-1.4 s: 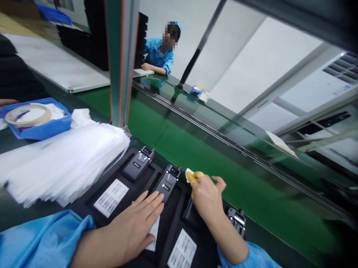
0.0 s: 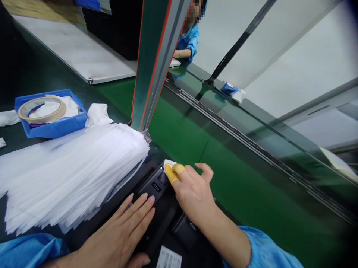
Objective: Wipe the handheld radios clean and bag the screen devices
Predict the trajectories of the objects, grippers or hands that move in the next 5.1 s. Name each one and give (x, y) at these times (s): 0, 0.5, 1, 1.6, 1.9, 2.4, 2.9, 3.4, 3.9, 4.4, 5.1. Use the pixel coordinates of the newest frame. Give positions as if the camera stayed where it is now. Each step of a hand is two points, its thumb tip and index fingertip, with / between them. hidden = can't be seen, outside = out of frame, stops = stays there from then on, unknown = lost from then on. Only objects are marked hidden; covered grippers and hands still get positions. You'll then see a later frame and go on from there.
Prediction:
small white cleaning wipe: (169, 165) (181, 173) (170, 167) (170, 161) (181, 172) (185, 169) (189, 167) (184, 158) (185, 181) (158, 185) (166, 191)
right hand: (180, 174)/(175, 184) (195, 184)/(186, 190) (178, 178)/(173, 184) (179, 171)/(175, 178) (196, 183)/(188, 190) (196, 180)/(188, 185) (201, 176)/(192, 180) (194, 165)/(187, 169) (200, 195)/(187, 191) (164, 201)/(159, 206) (176, 211)/(170, 218)

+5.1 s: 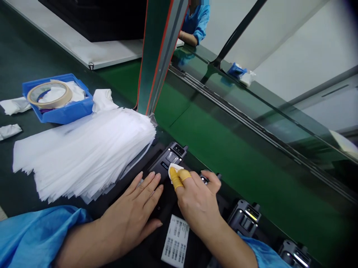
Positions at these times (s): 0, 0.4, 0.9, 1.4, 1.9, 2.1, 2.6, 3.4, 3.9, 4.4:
small white cleaning wipe: (174, 169) (228, 201) (204, 194) (207, 195) (264, 235) (271, 247) (254, 231) outside outside outside
left hand: (156, 216)/(163, 190) (167, 228)/(175, 204) outside/(192, 222) (187, 260)/(194, 224) (189, 256)/(201, 229) outside/(226, 265) outside/(238, 259) outside/(245, 264) outside outside
right hand: (184, 184)/(178, 192) (248, 223)/(233, 222) (217, 214)/(205, 214) (217, 215)/(206, 219) (280, 260)/(263, 257) outside (270, 261)/(252, 261) outside outside outside

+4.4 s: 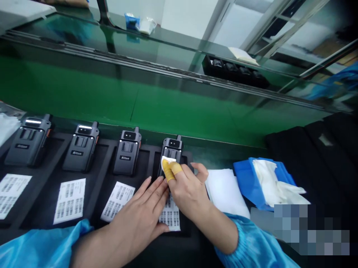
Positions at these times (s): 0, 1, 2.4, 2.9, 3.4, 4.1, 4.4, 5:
small white cleaning wipe: (167, 162) (177, 164) hidden hidden hidden (205, 234) stops
black handheld radio: (28, 141) (28, 141) (27, 153) (36, 143) (30, 143) stops
black handheld radio: (81, 147) (81, 147) (81, 147) (81, 147) (81, 147) (79, 155) (78, 150) (77, 147)
black handheld radio: (171, 154) (171, 154) (171, 154) (171, 154) (171, 154) (168, 165) (169, 154) (169, 161)
left hand: (172, 224)/(170, 191) (165, 216)/(171, 191) (28, 178)/(5, 155) outside/(15, 155) (1, 172)/outside (83, 178)/(56, 147) (80, 170)/(56, 143) (59, 154)/(68, 156)
right hand: (175, 177)/(171, 183) (186, 177)/(180, 181) unknown

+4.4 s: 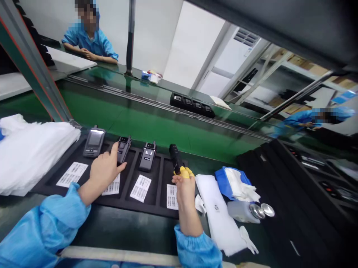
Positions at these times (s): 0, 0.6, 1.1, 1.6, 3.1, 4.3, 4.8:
small white cleaning wipe: (200, 205) (200, 205) (200, 205) (200, 205) (224, 197) (177, 157) (180, 165)
left hand: (125, 161)/(114, 144) (115, 150)/(121, 151) (110, 158)/(113, 157) (111, 162)/(118, 162) (169, 193)/(171, 186) (179, 206)/(177, 185) (179, 206)/(177, 186)
right hand: (183, 167)/(184, 167) (175, 179)/(177, 176) (152, 173)/(160, 162) (144, 164)/(158, 157) (230, 208)/(222, 199) (183, 163)/(179, 165) (189, 168)/(182, 170)

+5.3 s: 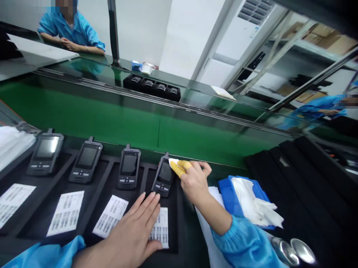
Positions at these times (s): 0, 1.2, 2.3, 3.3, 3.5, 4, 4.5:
small white cleaning wipe: (173, 162) (149, 173) (114, 179) (119, 176) (119, 161) (118, 188) (117, 180)
left hand: (159, 243)/(163, 208) (132, 244)/(137, 208) (128, 244)/(129, 204) (128, 243)/(128, 205) (128, 243)/(128, 205) (128, 241)/(129, 205) (128, 239)/(129, 207)
right hand: (179, 169)/(172, 170) (166, 180)/(151, 173) (123, 182)/(121, 183) (129, 178)/(128, 180) (129, 170)/(128, 173) (133, 189)/(127, 189) (125, 189)/(122, 189)

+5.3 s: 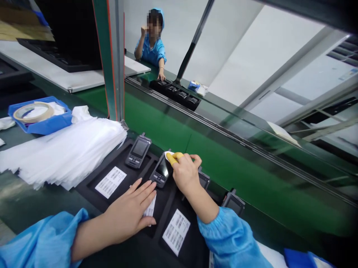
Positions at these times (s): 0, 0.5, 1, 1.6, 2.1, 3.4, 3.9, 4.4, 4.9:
small white cleaning wipe: (168, 156) (166, 154) (159, 180) (153, 177) (159, 187) (145, 142) (139, 140) (135, 149) (133, 152)
left hand: (155, 221)/(158, 194) (156, 223)/(158, 195) (156, 223)/(158, 195) (156, 225)/(159, 195) (155, 219)/(158, 194) (134, 209)/(135, 180) (134, 208)/(136, 180) (136, 207)/(136, 180) (133, 205)/(135, 180)
right hand: (178, 163)/(170, 162) (171, 165)/(166, 166) (168, 184)/(160, 181) (163, 182)/(157, 182) (168, 193)/(160, 192) (155, 147)/(147, 148) (144, 149)/(140, 151) (139, 156)/(135, 156) (140, 157)/(136, 156)

